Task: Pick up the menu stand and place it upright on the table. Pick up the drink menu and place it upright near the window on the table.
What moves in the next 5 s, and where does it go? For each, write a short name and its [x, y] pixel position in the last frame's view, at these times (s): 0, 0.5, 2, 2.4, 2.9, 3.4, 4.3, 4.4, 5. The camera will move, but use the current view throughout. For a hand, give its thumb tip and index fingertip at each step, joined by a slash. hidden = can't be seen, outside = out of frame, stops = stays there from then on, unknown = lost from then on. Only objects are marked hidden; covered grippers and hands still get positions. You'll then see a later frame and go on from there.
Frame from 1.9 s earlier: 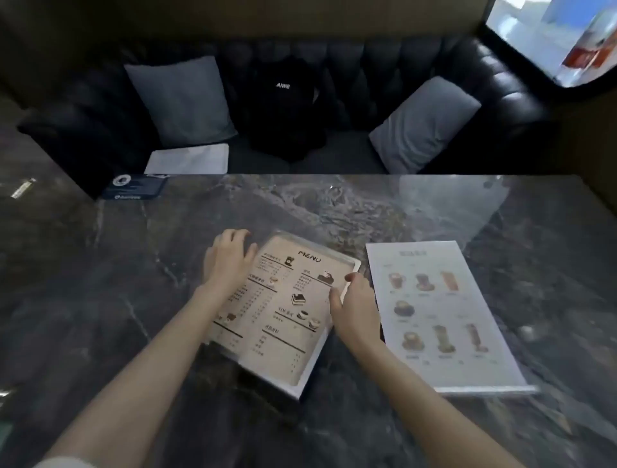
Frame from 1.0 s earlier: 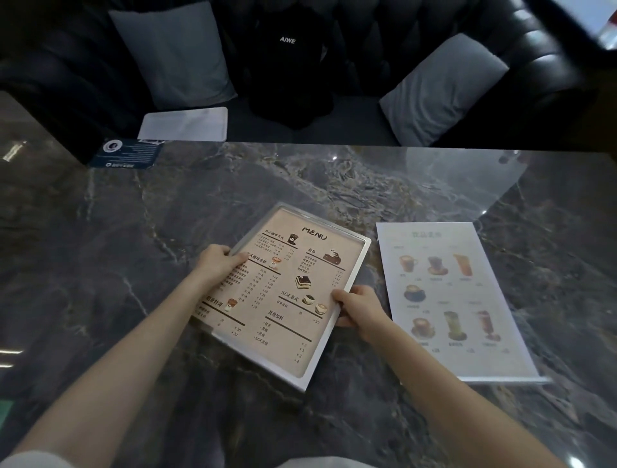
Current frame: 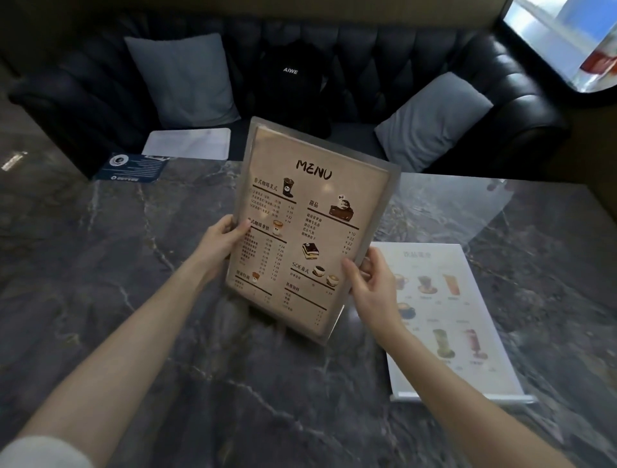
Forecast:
brown metal-framed menu stand: [303, 232] [293, 241] [276, 254] stops
white acrylic drink menu: [445, 317] [445, 317] [445, 317] [445, 317] [448, 320] [491, 295] outside outside outside
left hand: [252, 220]/[256, 221] [243, 231]/[248, 229] [383, 322]/[375, 292] [393, 344]/[369, 316] [392, 348]/[381, 336] [418, 323]/[410, 314] outside outside outside
right hand: [345, 258]/[347, 251] [334, 280]/[335, 272] [458, 299]/[451, 285] [495, 365]/[499, 336] [494, 364]/[497, 354] [528, 358]/[523, 344] outside outside outside

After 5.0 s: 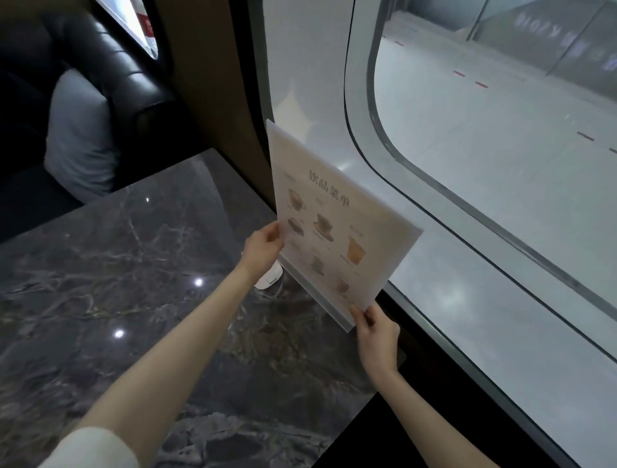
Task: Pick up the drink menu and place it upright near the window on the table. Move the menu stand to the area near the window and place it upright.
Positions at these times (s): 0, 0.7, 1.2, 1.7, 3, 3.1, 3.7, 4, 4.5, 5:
brown metal-framed menu stand: outside outside outside outside outside outside outside outside outside [82, 255]
left hand: [284, 237]/[291, 222] [285, 245]/[286, 220] [251, 295]/[245, 299] [11, 410]/[20, 382] outside outside outside outside outside outside/[27, 239]
right hand: [353, 308]/[351, 301] [350, 307]/[354, 321] [317, 313]/[320, 325] [69, 357]/[89, 337] outside outside outside outside outside [113, 288]/[128, 265]

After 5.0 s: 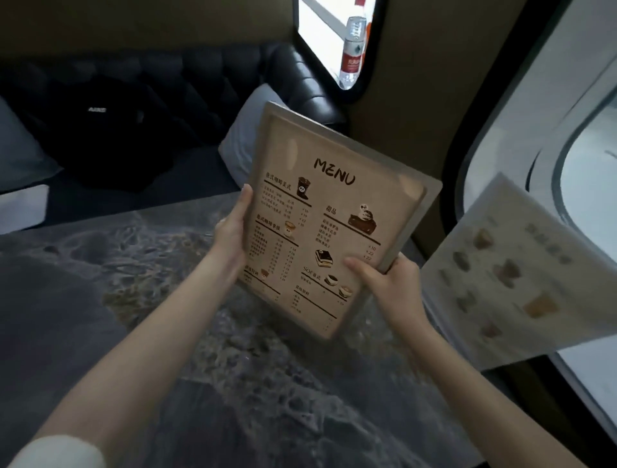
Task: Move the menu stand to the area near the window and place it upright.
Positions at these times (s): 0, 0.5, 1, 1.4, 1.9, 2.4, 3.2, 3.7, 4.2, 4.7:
brown metal-framed menu stand: [321, 227] [388, 194] [401, 179] [405, 184] [402, 184] [399, 186] [401, 190] [405, 192] [409, 188] [413, 185]
left hand: [255, 188]/[273, 202] [339, 156]/[340, 173] [364, 142]/[367, 161] [364, 151]/[374, 166] [365, 154]/[381, 166] [364, 161]/[369, 170] [379, 220]/[378, 233] [373, 238]/[382, 242] [373, 249]/[389, 243] [378, 248]/[386, 249]
right hand: [347, 259]/[355, 245] [404, 234]/[405, 229] [406, 220]/[412, 216] [406, 224]/[413, 222] [402, 221]/[406, 220] [402, 217]/[406, 214] [421, 178]/[414, 178] [449, 158]/[451, 153] [444, 162]/[450, 166] [455, 155]/[452, 164]

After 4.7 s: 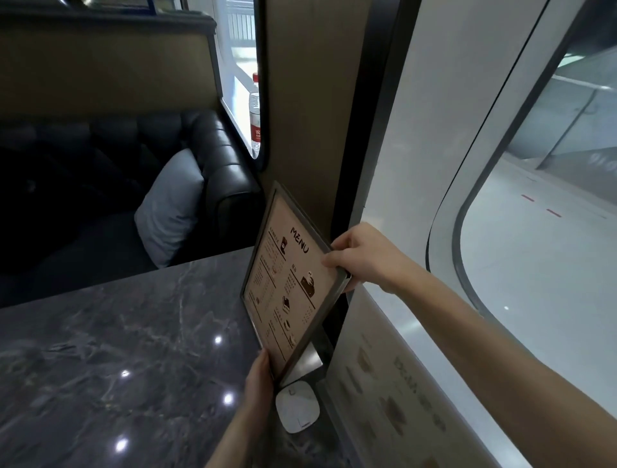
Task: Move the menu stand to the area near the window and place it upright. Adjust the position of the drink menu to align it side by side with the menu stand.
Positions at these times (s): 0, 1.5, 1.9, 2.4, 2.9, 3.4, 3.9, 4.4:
brown metal-framed menu stand: [288, 283] [309, 278] [309, 286] stops
left hand: [269, 354]/[284, 350] [290, 342]/[302, 344] [326, 395]/[329, 396] [365, 467]/[344, 417] outside/[344, 415] outside/[320, 417] [337, 466]/[320, 414] [327, 439]/[321, 419]
right hand: [319, 254]/[320, 263] [345, 248]/[348, 256] [369, 280]/[378, 297] [376, 323]/[382, 328] [399, 306]/[421, 336] [390, 293]/[402, 302] [398, 292]/[408, 304] [387, 282]/[389, 259]

